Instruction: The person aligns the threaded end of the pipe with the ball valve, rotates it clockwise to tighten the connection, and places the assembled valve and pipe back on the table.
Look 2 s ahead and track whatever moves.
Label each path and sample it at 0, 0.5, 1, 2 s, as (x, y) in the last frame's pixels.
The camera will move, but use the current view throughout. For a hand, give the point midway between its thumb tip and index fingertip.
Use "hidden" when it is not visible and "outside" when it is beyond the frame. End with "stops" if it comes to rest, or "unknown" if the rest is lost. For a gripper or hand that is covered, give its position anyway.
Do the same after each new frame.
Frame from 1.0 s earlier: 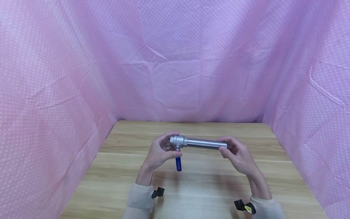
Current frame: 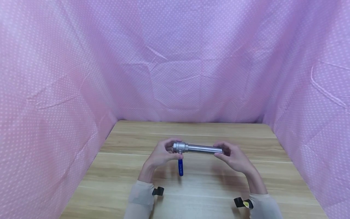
steel ball valve with blue handle: (180, 147) (180, 150) (181, 152) (181, 155)
threaded steel pipe: (205, 149) (204, 152) (203, 154) (202, 157)
left hand: (181, 150) (182, 153) (183, 155) (184, 158)
right hand: (213, 153) (212, 156) (212, 157) (211, 160)

